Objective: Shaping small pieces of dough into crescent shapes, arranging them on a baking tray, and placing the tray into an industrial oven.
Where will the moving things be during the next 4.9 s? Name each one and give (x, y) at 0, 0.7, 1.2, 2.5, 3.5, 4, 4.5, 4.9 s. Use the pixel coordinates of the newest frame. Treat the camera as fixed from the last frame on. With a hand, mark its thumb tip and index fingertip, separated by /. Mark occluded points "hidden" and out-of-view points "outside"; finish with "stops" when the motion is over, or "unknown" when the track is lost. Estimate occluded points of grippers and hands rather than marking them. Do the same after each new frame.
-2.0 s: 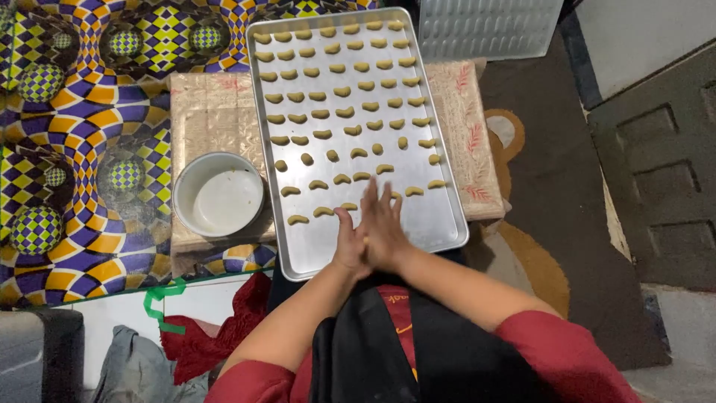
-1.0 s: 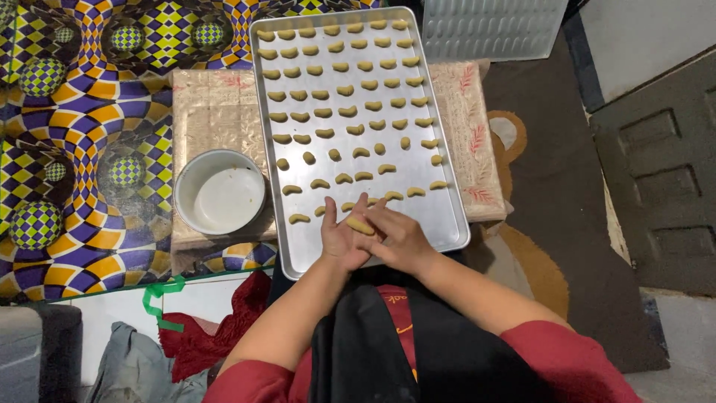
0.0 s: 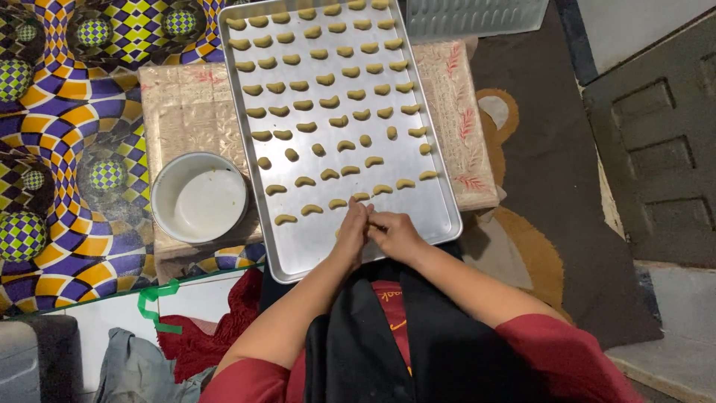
small yellow dough piece: (392, 132) (392, 132) (392, 132) hidden hidden hidden hidden (347, 245)
left hand: (358, 200)/(353, 197) (344, 211)/(342, 206) (343, 214)/(342, 207) (316, 220)/(349, 209) (306, 208)/(351, 194) (314, 216)/(373, 215) (315, 217)/(371, 211) (292, 214)/(345, 206)
right hand: (367, 233)/(363, 223) (403, 164)/(401, 158) (391, 152)/(398, 134) (351, 244)/(351, 188) (346, 241)/(356, 190) (347, 236)/(360, 184) (344, 237)/(365, 182) (349, 252)/(351, 231)

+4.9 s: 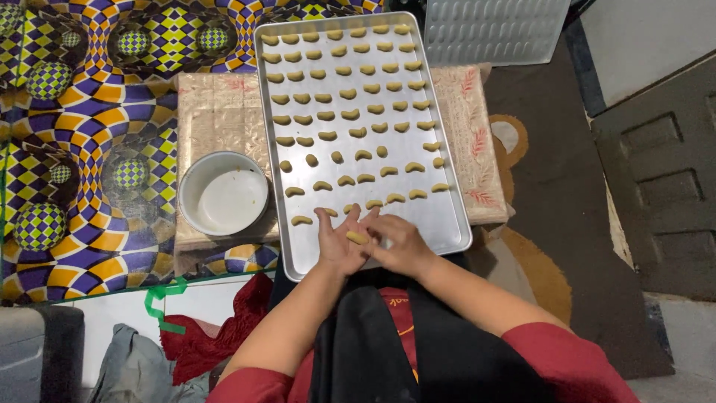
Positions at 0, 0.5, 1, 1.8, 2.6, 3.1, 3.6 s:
small yellow dough piece: (357, 237) (362, 239) (364, 233) (366, 235) (409, 150) stops
left hand: (305, 208)/(355, 203) (341, 200)/(355, 205) (343, 202)/(361, 203) (351, 206)/(362, 205) (346, 212)/(350, 210) (347, 215)/(353, 213) (340, 212)/(349, 207)
right hand: (358, 247)/(361, 227) (363, 244)/(356, 231) (361, 237)/(359, 228) (361, 240)/(356, 231) (409, 155)/(410, 146) (406, 155)/(406, 147) (377, 168)/(377, 152)

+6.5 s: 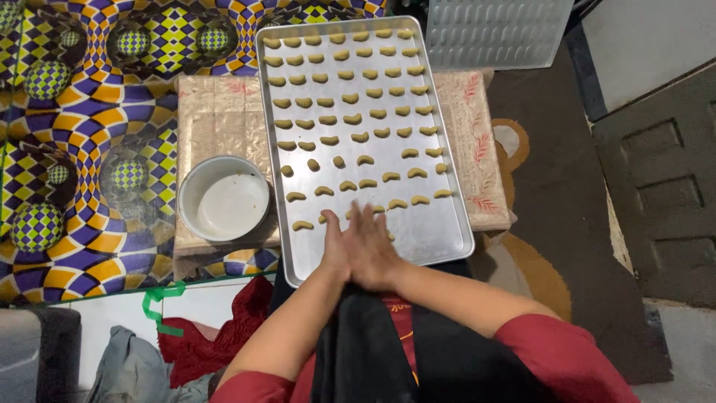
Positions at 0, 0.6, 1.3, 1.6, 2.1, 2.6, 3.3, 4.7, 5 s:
left hand: (317, 211)/(363, 205) (329, 215)/(375, 215) (320, 215)/(373, 211) (330, 211)/(364, 205) (324, 212)/(360, 209) (325, 213)/(380, 217) (317, 217)/(364, 197) (306, 204)/(359, 191) (315, 204)/(349, 195)
right hand: (342, 274)/(352, 209) (346, 250)/(367, 194) (348, 253)/(364, 200) (347, 266)/(357, 204) (345, 272)/(354, 210) (354, 252)/(367, 197) (346, 251)/(371, 185) (364, 237)/(361, 209) (363, 237)/(357, 228)

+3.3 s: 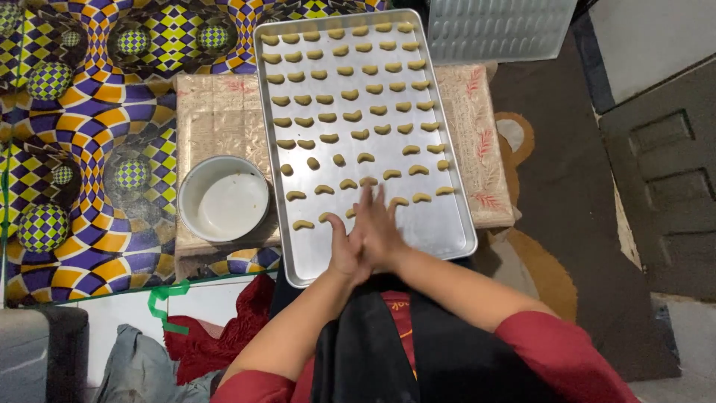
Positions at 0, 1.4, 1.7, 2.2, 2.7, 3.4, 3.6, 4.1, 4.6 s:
small yellow dough piece: hidden (357, 222) (360, 229) (365, 251) (392, 178) (392, 166) (392, 162) (392, 154) (392, 154)
small yellow dough piece: (365, 157) (365, 157) (365, 157) (365, 157) (365, 157) (365, 157) (365, 153) (354, 219) (354, 250)
left hand: (317, 214)/(364, 193) (305, 201)/(359, 187) (315, 201)/(349, 191) (353, 204)/(354, 202) (338, 205)/(337, 202) (334, 213)/(337, 208) (338, 211)/(341, 206) (331, 199)/(342, 196) (336, 209)/(371, 209)
right hand: (346, 248)/(371, 181) (365, 233)/(361, 206) (363, 233)/(357, 225) (364, 254)/(360, 248) (391, 190)/(390, 182) (384, 160)/(381, 147) (368, 163)/(366, 153) (354, 230)/(352, 216) (349, 250)/(347, 239)

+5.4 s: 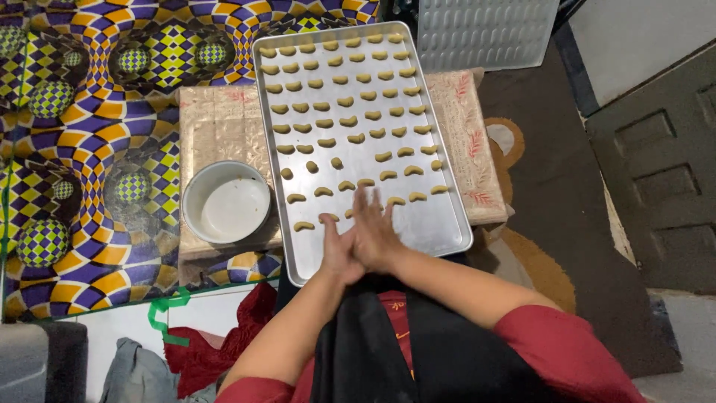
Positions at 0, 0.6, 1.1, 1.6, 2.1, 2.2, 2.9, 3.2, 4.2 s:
left hand: (313, 210)/(369, 202) (324, 209)/(366, 205) (318, 209)/(362, 207) (331, 206)/(372, 209) (329, 211)/(376, 204) (321, 215)/(369, 206) (314, 211)/(357, 196) (317, 219)/(357, 203) (319, 220)/(363, 210)
right hand: (349, 249)/(356, 191) (333, 287)/(344, 210) (347, 248)/(357, 199) (342, 234)/(365, 184) (338, 247)/(355, 190) (342, 259)/(354, 197) (344, 243)/(352, 197) (348, 242)/(365, 189) (348, 248)/(359, 190)

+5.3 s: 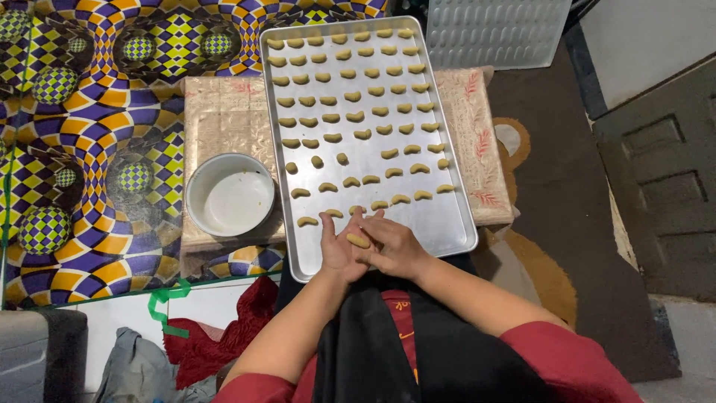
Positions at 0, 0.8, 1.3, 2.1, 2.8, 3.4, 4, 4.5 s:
small yellow dough piece: (358, 240) (359, 245) (362, 205) (366, 157) (373, 160) (380, 162) stops
left hand: (313, 214)/(355, 208) (343, 205)/(353, 204) (356, 210)/(361, 211) (347, 216)/(353, 218) (339, 223)/(341, 219) (316, 225)/(348, 222) (295, 224)/(345, 216) (311, 223)/(345, 230)
right hand: (353, 257)/(356, 222) (360, 250)/(353, 239) (361, 256)/(356, 250) (372, 166)/(370, 158) (346, 165)/(344, 156) (326, 256)/(322, 225) (333, 295)/(329, 226) (330, 255)/(352, 194)

